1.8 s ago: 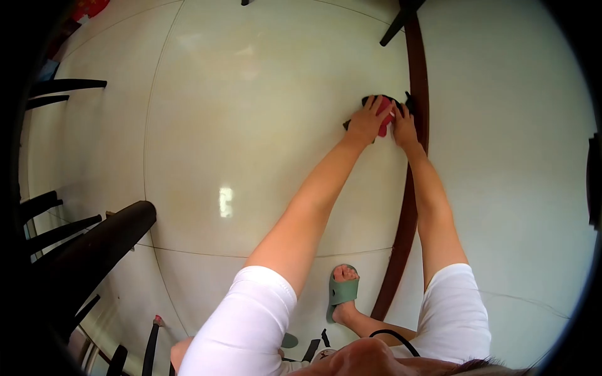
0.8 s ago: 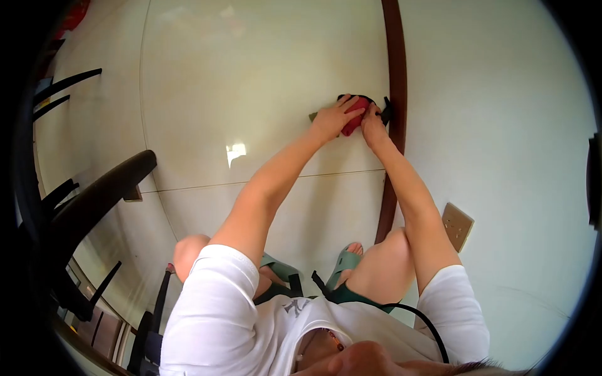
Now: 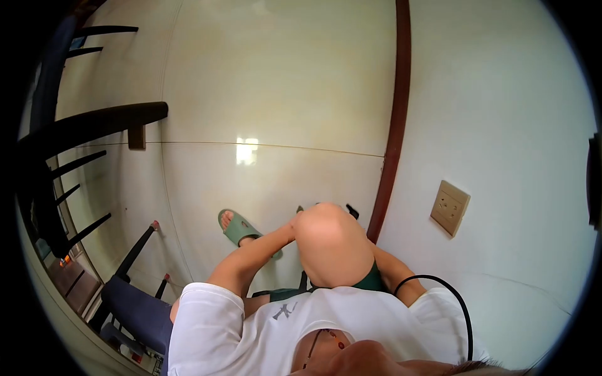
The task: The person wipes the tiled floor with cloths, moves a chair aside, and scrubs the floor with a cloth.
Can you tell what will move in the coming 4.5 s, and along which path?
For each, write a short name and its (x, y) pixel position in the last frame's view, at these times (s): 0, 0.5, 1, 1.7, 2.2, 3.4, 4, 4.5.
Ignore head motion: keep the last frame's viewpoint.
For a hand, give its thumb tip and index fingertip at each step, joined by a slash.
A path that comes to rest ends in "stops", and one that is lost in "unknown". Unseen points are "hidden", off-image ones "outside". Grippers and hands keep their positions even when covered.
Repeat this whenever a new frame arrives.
red and black cloth: (350, 210) (351, 129) (351, 123) (355, 125) (361, 126) (341, 215) (313, 252) (299, 260)
olive green cloth: (304, 129) (283, 147) (242, 222) (212, 285) (216, 287) hidden outside outside
left hand: (326, 238)/(337, 225) (292, 133)/(290, 126) (233, 284)/(225, 278) (230, 281)/(226, 279) (231, 279)/(230, 279) (225, 316)/(218, 314) outside outside
right hand: (335, 238)/(338, 228) (364, 147)/(369, 133) (335, 127)/(350, 104) (345, 133)/(349, 106) (354, 138)/(346, 112) (372, 259)/(354, 239) (328, 319)/(315, 305) outside

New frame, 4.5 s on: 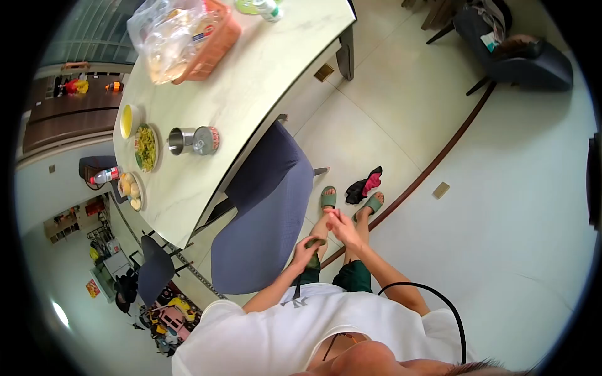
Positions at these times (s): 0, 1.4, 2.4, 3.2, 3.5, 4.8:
olive green cloth: (315, 243) hidden (471, 209) (322, 234) (251, 229) (282, 223)
chair with blue-grey cover: (266, 202) (331, 200) (466, 125) (413, 151) stops
small thin metal scraper: hidden (402, 314) hidden (554, 188) hidden hidden
left hand: (320, 242)/(320, 238) (245, 262)/(252, 257) (479, 181)/(473, 176) (330, 216)/(331, 220) (255, 217)/(257, 214) (282, 225)/(282, 223)
right hand: (330, 213)/(325, 211) (405, 281)/(407, 270) (550, 150)/(551, 146) (551, 188)/(550, 179) (405, 246)/(404, 247) (321, 249)/(320, 247)

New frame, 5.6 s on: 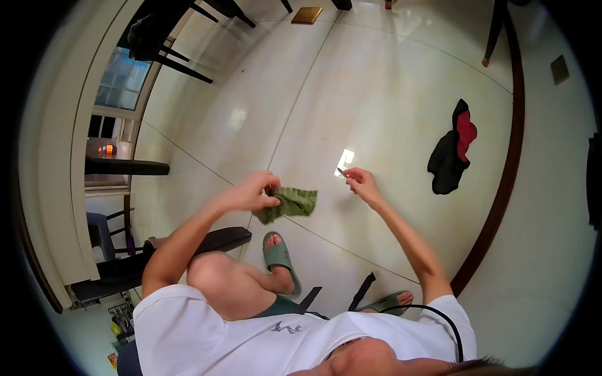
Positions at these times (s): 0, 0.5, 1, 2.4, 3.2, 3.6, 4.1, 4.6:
olive green cloth: (287, 202) (257, 184) (264, 192) (265, 192) (274, 168) (278, 159) (277, 165) (282, 150)
small thin metal scraper: (343, 174) (343, 215) (283, 208) hidden hidden hidden hidden hidden
left hand: (278, 201)/(274, 192) (251, 190)/(249, 186) (265, 196)/(263, 192) (258, 188)/(261, 184) (267, 160)/(268, 158) (271, 151)/(273, 149) (271, 155)/(272, 153) (275, 140)/(277, 138)
right hand: (348, 180)/(344, 175) (341, 211)/(341, 210) (284, 207)/(285, 212) (339, 211)/(337, 213) (354, 191)/(352, 189) (371, 178)/(368, 167) (386, 169)/(384, 154) (385, 168)/(382, 153)

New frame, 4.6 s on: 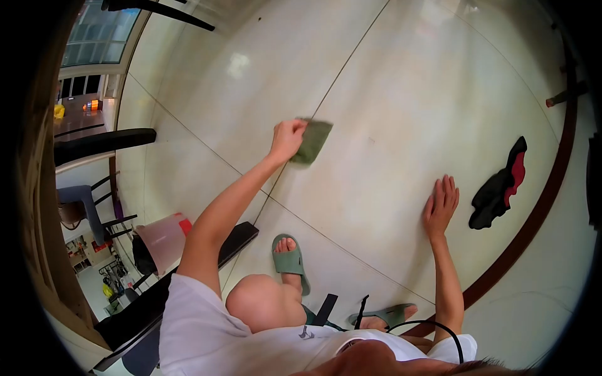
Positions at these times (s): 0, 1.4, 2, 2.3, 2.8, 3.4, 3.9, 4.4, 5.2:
olive green cloth: (311, 141) (313, 131) (326, 110) (316, 131) (341, 85) (339, 85) (343, 79) (354, 63) (372, 36)
left hand: (303, 126)/(306, 123) (308, 115)/(307, 117) (321, 92)/(320, 95) (305, 119)/(306, 120) (335, 66)/(338, 65) (331, 76)/(335, 75) (336, 61)/(338, 61) (345, 52)/(348, 52) (368, 19)/(369, 20)
right hand: (435, 196)/(439, 180) (436, 196)/(440, 181) (436, 198)/(440, 181) (436, 198)/(441, 181) (454, 141)/(463, 124) unknown

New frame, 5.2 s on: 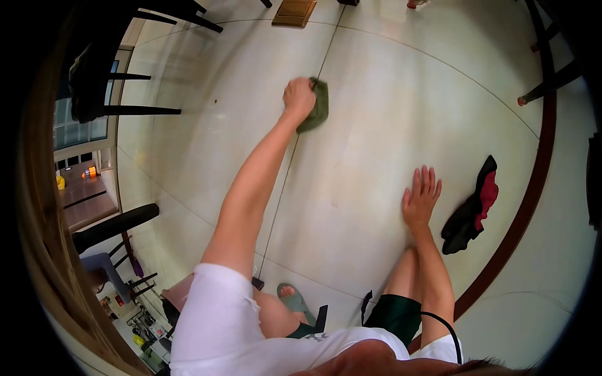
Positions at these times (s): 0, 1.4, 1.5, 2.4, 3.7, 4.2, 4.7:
olive green cloth: (315, 104) (345, 32) (346, 29) (327, 75) (267, 260) (262, 267) (272, 261)
left hand: (307, 88)/(309, 87) (336, 15)/(333, 15) (338, 13)/(335, 12) (315, 66)/(316, 63) (258, 270)/(258, 267) (278, 278)/(279, 273) (283, 268)/(270, 258)
right hand: (409, 191)/(418, 170) (406, 192)/(417, 170) (407, 192)/(417, 169) (406, 192)/(418, 169) (387, 212)/(388, 201) (291, 285)/(276, 275) (283, 261)/(276, 257)

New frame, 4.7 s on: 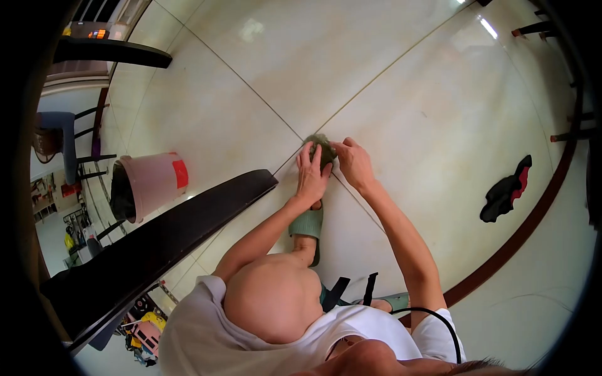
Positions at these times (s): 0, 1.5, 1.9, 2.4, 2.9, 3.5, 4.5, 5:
olive green cloth: (320, 150) (337, 151) (332, 155) (320, 157) (310, 161) (307, 169) (312, 167) (303, 167)
left hand: (328, 165)/(319, 145) (343, 177)/(333, 154) (340, 185)/(329, 161) (342, 183)/(331, 157) (326, 197)/(315, 174) (326, 200)/(310, 176) (317, 203)/(310, 182) (311, 187)/(297, 163)
right hand: (341, 151)/(333, 144) (326, 129)/(330, 130) (315, 130)/(319, 131) (306, 147)/(309, 148) (288, 160)/(292, 161) (296, 153)/(300, 156) (280, 168)/(282, 170) (340, 167)/(335, 164)

